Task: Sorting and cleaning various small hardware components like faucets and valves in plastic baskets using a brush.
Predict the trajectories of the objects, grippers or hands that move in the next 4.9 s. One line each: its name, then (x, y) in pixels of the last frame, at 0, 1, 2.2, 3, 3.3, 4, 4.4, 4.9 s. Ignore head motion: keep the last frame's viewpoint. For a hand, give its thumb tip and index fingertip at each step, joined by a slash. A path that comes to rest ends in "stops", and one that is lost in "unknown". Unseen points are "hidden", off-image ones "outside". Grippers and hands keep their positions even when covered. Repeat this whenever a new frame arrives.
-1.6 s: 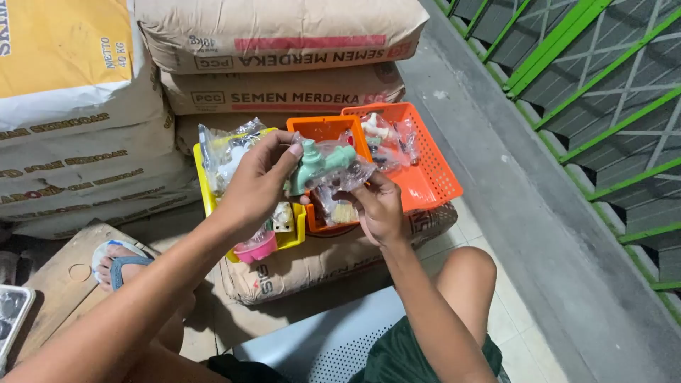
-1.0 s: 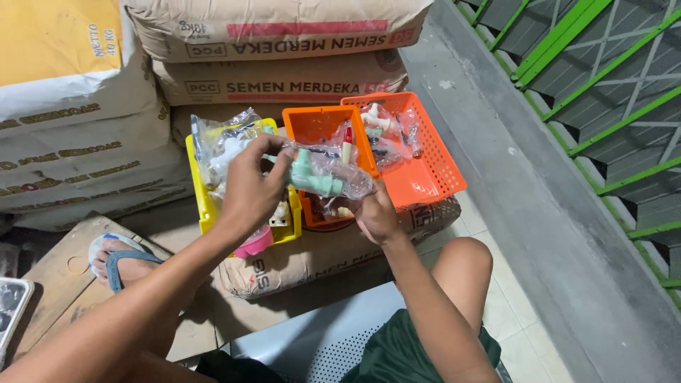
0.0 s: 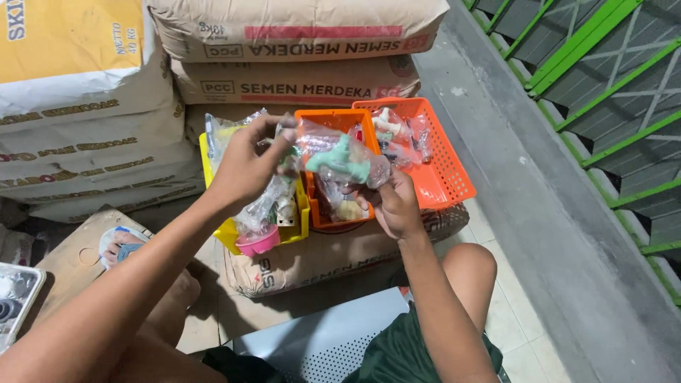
mint green plastic faucet: (339, 161) (432, 121) (379, 135) (338, 142) (339, 156) (346, 146) (338, 137) (347, 153)
clear plastic wrapper bag: (330, 154) (407, 155) (333, 179) (324, 185) (321, 183) (324, 193) stops
paintbrush with red-tipped cream handle: (352, 176) (352, 176) (332, 125) (291, 135) (283, 122) (256, 101) (285, 125) (285, 108)
left hand: (297, 135)/(300, 126) (323, 133)/(334, 101) (325, 109)/(321, 105) (305, 155)/(305, 144) (300, 140)/(301, 121) (284, 117)/(277, 109) (310, 145)/(303, 137) (304, 128)/(302, 113)
right hand: (372, 171)/(360, 174) (467, 137)/(436, 135) (389, 155)/(383, 136) (356, 157)/(346, 139) (352, 163)/(339, 143) (360, 161)/(358, 142) (356, 164)/(350, 139) (358, 167)/(356, 141)

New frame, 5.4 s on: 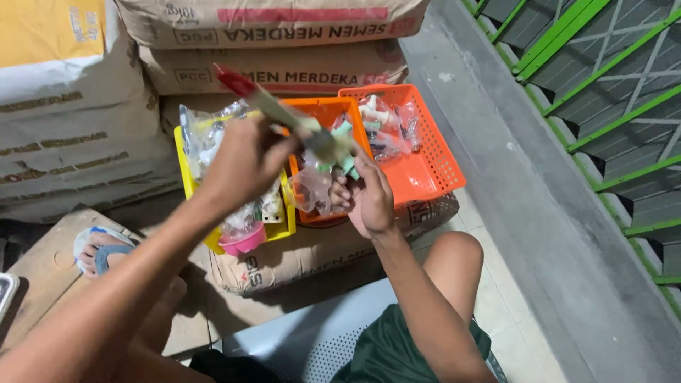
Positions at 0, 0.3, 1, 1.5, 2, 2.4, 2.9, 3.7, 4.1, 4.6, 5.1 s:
mint green plastic faucet: (345, 149) (345, 152) (337, 161) (343, 143) (349, 149) (359, 155) (342, 141) (354, 153) (351, 156) (345, 160) (343, 155)
clear plastic wrapper bag: (313, 189) (316, 189) (317, 190) (321, 188) (319, 192) (322, 192) (324, 191) (326, 191) (325, 192) stops
paintbrush with red-tipped cream handle: (284, 113) (282, 110) (277, 99) (295, 119) (235, 85) (271, 114) (280, 116) (298, 124) (294, 144) (265, 115) (300, 136)
left hand: (305, 136)/(308, 126) (301, 131)/(304, 118) (296, 124)/(292, 116) (309, 144)/(310, 132) (270, 106)/(267, 93) (291, 139)/(293, 129) (305, 141)/(304, 131) (320, 146)/(313, 146) (317, 160)/(317, 144) (297, 133)/(289, 137) (319, 157)/(314, 152)
right hand: (359, 159)/(347, 134) (362, 158)/(351, 134) (349, 166)/(347, 138) (344, 173)/(349, 147) (360, 162)/(352, 140) (371, 158)/(364, 141) (355, 174)/(361, 144) (364, 180)/(371, 157) (359, 183)/(367, 158) (355, 181)/(362, 160) (353, 186)/(363, 167)

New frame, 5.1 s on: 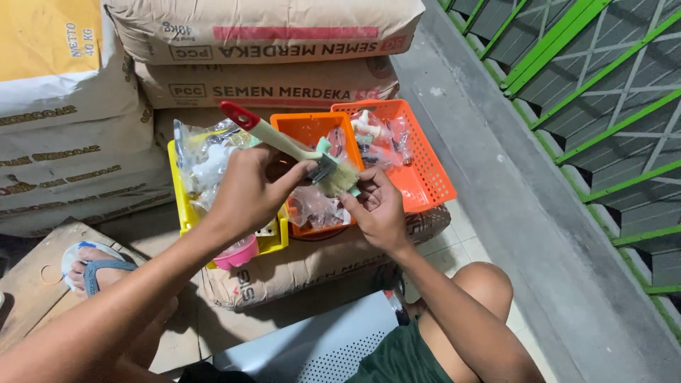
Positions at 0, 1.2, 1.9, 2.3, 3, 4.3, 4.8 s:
mint green plastic faucet: (333, 165) (339, 172) (335, 176) (335, 177) (346, 188) (333, 192) (328, 185)
paintbrush with red-tipped cream handle: (289, 147) (252, 124) (250, 121) (251, 128) (300, 166) (258, 132) (275, 153)
left hand: (308, 168)/(303, 162) (288, 142)/(283, 141) (281, 139)/(278, 137) (276, 148)/(272, 134) (312, 185)/(317, 168) (279, 153)/(273, 147) (293, 176)/(290, 184)
right hand: (344, 196)/(354, 177) (363, 180)/(346, 160) (367, 182)/(346, 165) (370, 184)/(350, 169) (358, 182)/(341, 168) (329, 215)/(343, 193) (334, 211)/(345, 194)

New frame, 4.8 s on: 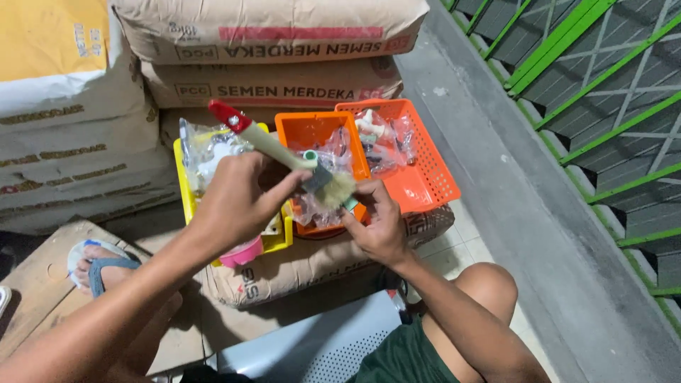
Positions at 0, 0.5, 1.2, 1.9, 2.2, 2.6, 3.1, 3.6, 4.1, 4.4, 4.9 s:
mint green plastic faucet: (332, 184) (338, 193) (326, 172) (307, 164) (307, 155) (317, 149) (324, 149) (319, 161) (305, 142) stops
clear plastic wrapper bag: (315, 205) (315, 207) (329, 212) (328, 202) (320, 199) (324, 199) (329, 210) (329, 205) stops
paintbrush with red-tipped cream handle: (280, 152) (252, 133) (332, 145) (409, 156) (383, 176) (373, 155) (334, 180) (403, 167) (367, 182) (383, 176) (377, 190)
left hand: (298, 175)/(294, 183) (275, 145)/(275, 151) (338, 150)/(342, 149) (304, 172)/(291, 131) (302, 153)/(298, 143) (304, 149)/(311, 150) (317, 157)/(323, 156) (317, 165)/(320, 158) (299, 153)/(307, 149) (303, 156)/(307, 144) (300, 155)/(301, 137)
right hand: (338, 210)/(349, 193) (339, 212)/(348, 194) (356, 178)/(341, 191) (410, 117)/(405, 106) (383, 159)/(367, 144) (381, 165)/(376, 143) (336, 186)/(347, 161) (395, 146)/(377, 146) (349, 177)/(348, 139) (362, 165)/(368, 136) (353, 188)/(348, 168)

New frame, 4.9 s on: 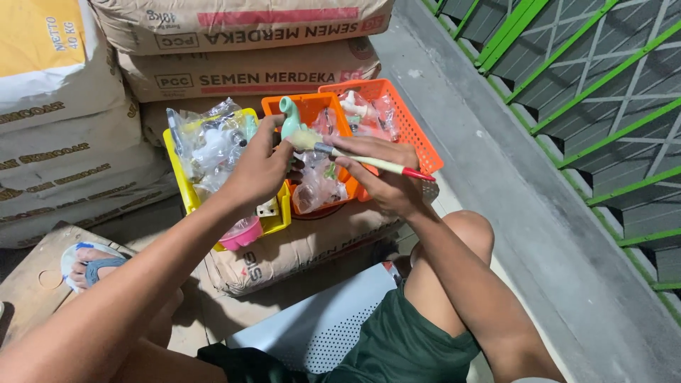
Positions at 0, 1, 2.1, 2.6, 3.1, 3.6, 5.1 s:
mint green plastic faucet: (291, 122) (277, 139) (301, 134) (311, 147) (294, 132) (290, 128) (277, 149)
paintbrush with red-tipped cream handle: (361, 160) (346, 168) (365, 160) (366, 148) (357, 172) (369, 156) (337, 171)
left hand: (283, 137)/(283, 121) (272, 121)/(285, 122) (299, 150)/(309, 141) (309, 162)/(310, 141) (277, 132)/(289, 134) (281, 126)/(295, 133) (272, 135)/(289, 133)
right hand: (338, 160)/(332, 141) (328, 169)/(317, 156) (342, 158)/(338, 142) (346, 140)/(343, 125) (331, 173)/(321, 164) (349, 157)/(342, 137) (325, 174)/(311, 153)

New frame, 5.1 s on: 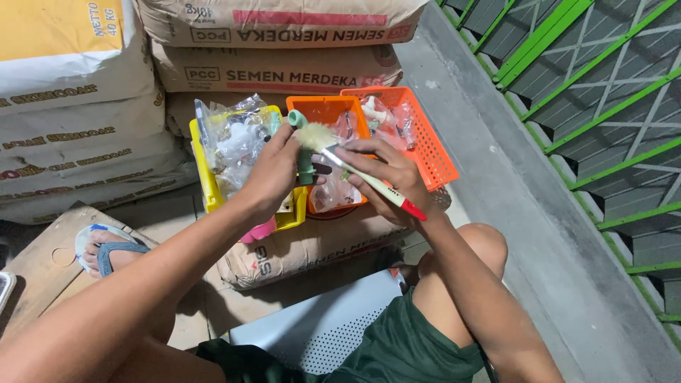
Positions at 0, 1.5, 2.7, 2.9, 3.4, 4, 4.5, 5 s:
mint green plastic faucet: (301, 147) (304, 141) (326, 150) (325, 150) (325, 150) (337, 147) (322, 154) (335, 159)
paintbrush with red-tipped cream handle: (361, 173) (372, 195) (397, 156) (405, 159) (399, 163) (408, 170) (395, 133) (370, 164)
left hand: (299, 133)/(313, 132) (306, 122)/(321, 135) (315, 139)/(326, 154) (316, 139)/(324, 157) (314, 139)/(327, 159) (331, 153)/(338, 151) (326, 160)/(324, 147) (346, 168)/(335, 160)
right hand: (349, 176)/(337, 153) (353, 195)/(341, 177) (385, 154)/(376, 134) (389, 155)/(376, 141) (385, 157)/(372, 143) (409, 170)/(399, 155) (392, 126)/(374, 115) (369, 164)/(362, 146)

